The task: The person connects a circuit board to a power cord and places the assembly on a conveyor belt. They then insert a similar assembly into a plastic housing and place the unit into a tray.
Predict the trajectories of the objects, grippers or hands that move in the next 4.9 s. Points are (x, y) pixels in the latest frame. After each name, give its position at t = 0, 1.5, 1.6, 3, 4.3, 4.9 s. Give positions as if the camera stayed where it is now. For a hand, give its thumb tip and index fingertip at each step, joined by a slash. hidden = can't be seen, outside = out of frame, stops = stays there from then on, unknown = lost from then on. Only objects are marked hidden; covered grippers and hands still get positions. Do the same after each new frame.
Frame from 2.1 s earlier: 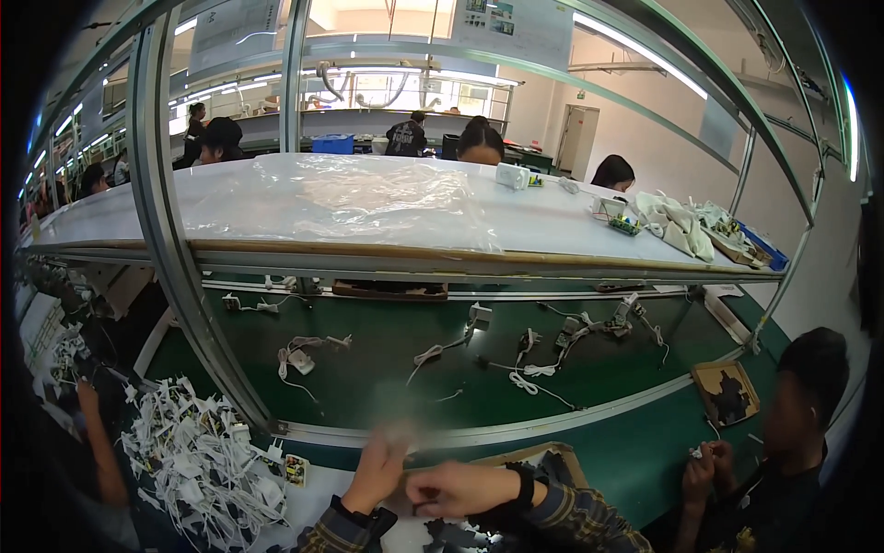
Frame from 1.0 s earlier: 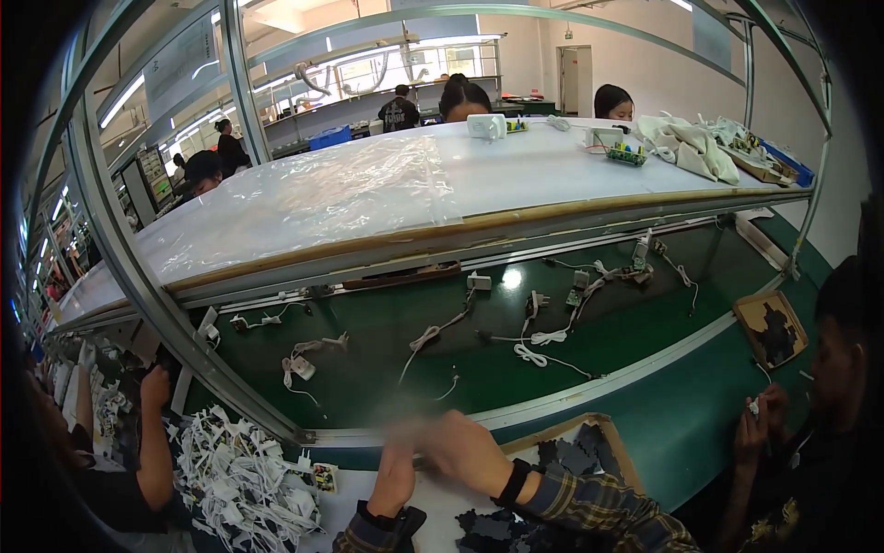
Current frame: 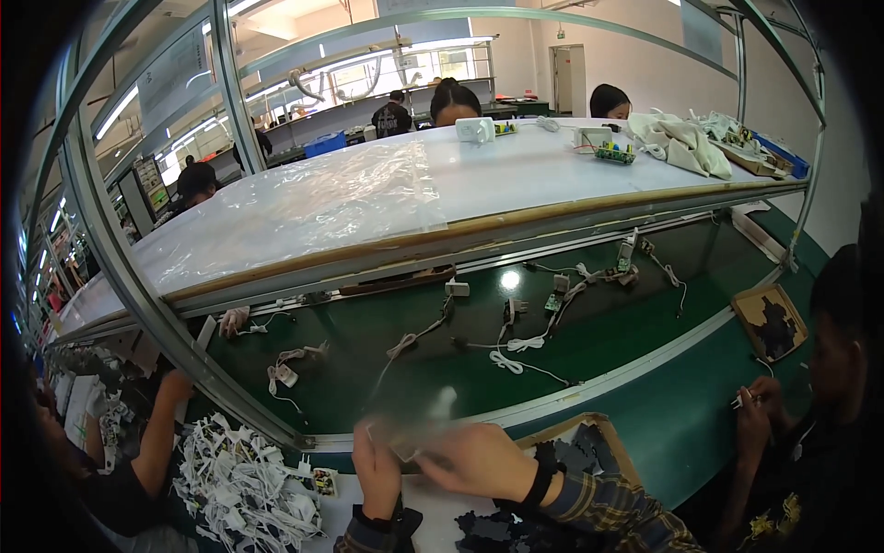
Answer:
white charger with circuit board and cord: (403, 440) (423, 451) (423, 451) (430, 463) (432, 461) (381, 417)
left hand: (381, 429)/(387, 419) (394, 430)/(414, 423) (396, 431)/(416, 424) (409, 433)/(428, 428) (418, 447)/(432, 436) (402, 438)/(403, 437)
right hand: (431, 461)/(418, 438) (430, 441)/(423, 425) (432, 440)/(425, 424) (429, 455)/(422, 433) (429, 443)/(415, 427) (407, 396)/(401, 382)

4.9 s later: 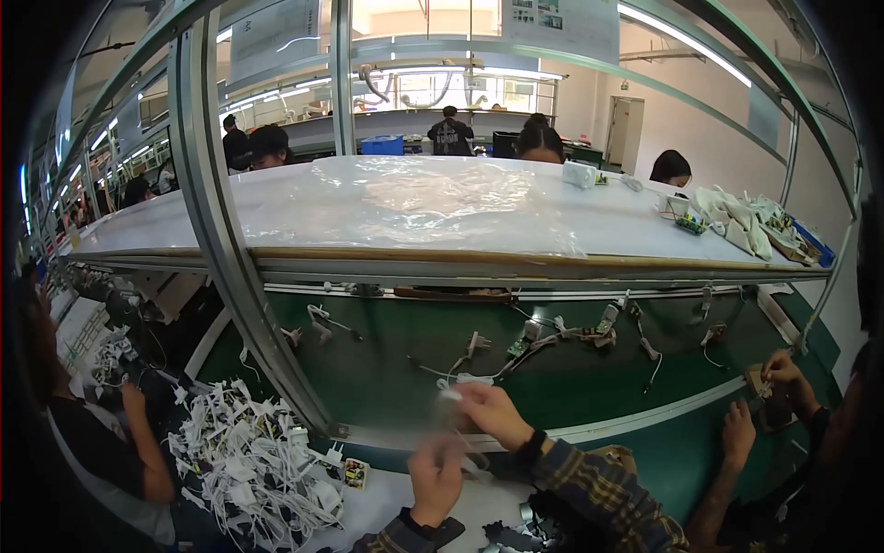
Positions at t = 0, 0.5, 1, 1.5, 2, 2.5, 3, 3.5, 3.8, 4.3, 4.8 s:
white charger with circuit board and cord: (449, 419) (331, 361) stops
white charger with circuit board and cord: (525, 339) (519, 338) (494, 426) (502, 449) (483, 429) (460, 433) (458, 440) (455, 437) (453, 437) (471, 443) (458, 455)
left hand: (451, 443)/(452, 442) (468, 443)/(468, 442) (481, 439)/(455, 422) (497, 462)/(504, 462) (486, 454)/(489, 436) (466, 445)/(474, 432) (456, 440)/(474, 437) (457, 443)/(473, 435) (457, 442)/(467, 441) (473, 449)/(481, 453) (438, 432)/(447, 428)
right hand: (458, 404)/(451, 390) (484, 376)/(487, 365) (544, 332)/(532, 334) (551, 399)/(551, 411) outside/(498, 531) (493, 498)/(491, 490) (481, 453)/(477, 446) (477, 453)/(475, 442) (479, 450)/(480, 425) (496, 442)/(493, 392) (496, 464)/(495, 434)

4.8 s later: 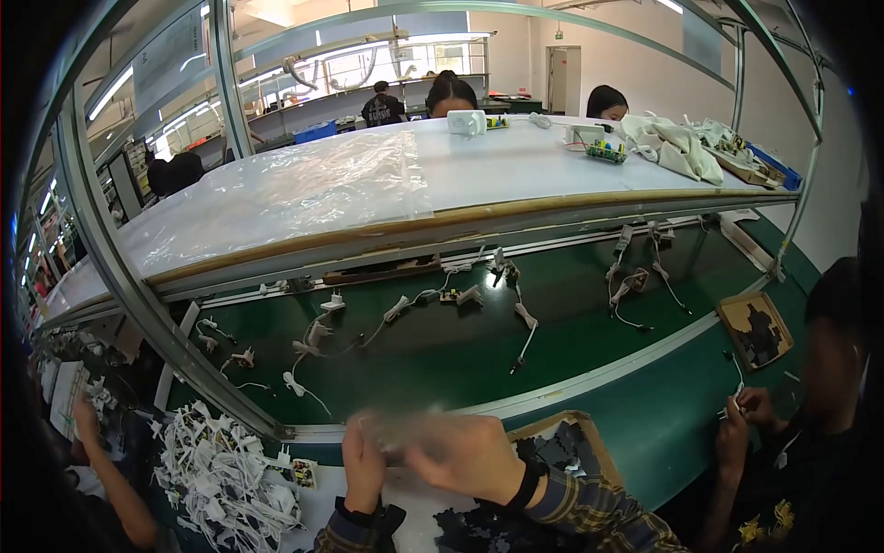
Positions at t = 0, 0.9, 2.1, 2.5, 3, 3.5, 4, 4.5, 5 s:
white charger with circuit board and cord: (392, 442) (395, 454) (406, 455) (403, 456) (403, 456) (404, 454) (412, 455) (405, 450) (465, 300)
left hand: (369, 421)/(380, 415) (372, 423)/(385, 415) (383, 427)/(402, 419) (385, 429)/(406, 422) (383, 429)/(408, 424) (382, 427)/(402, 420) (404, 437)/(407, 422) (400, 438)/(414, 427) (406, 429)/(409, 421)
right hand: (415, 453)/(406, 422) (407, 451)/(383, 432) (417, 433)/(417, 424) (414, 447)/(415, 438) (410, 448)/(406, 434) (404, 442)/(398, 418) (401, 442)/(387, 417) (412, 437)/(398, 413) (463, 302)/(468, 285)

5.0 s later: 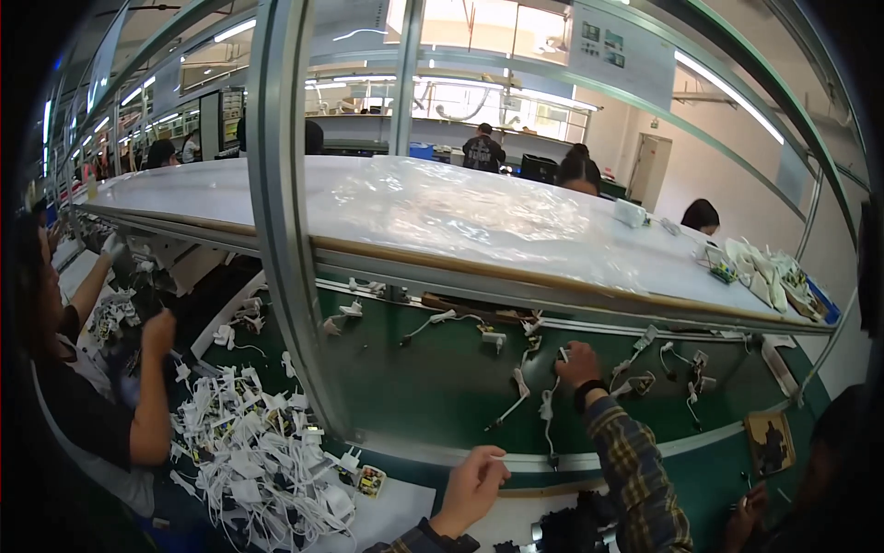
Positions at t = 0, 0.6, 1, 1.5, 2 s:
white charger with circuit board and cord: (564, 361) (538, 354) stops
white charger with circuit board and cord: (492, 339) (468, 350) (571, 336) (498, 462) (474, 464)
left hand: (499, 462)/(500, 455) (503, 463)/(509, 463) (500, 461)/(505, 460) (488, 462)/(497, 467) (478, 470)/(488, 458)
right hand: (553, 362)/(560, 348) (477, 355)/(473, 348) (586, 356)/(574, 344) (520, 487)/(522, 472) outside/(502, 543)

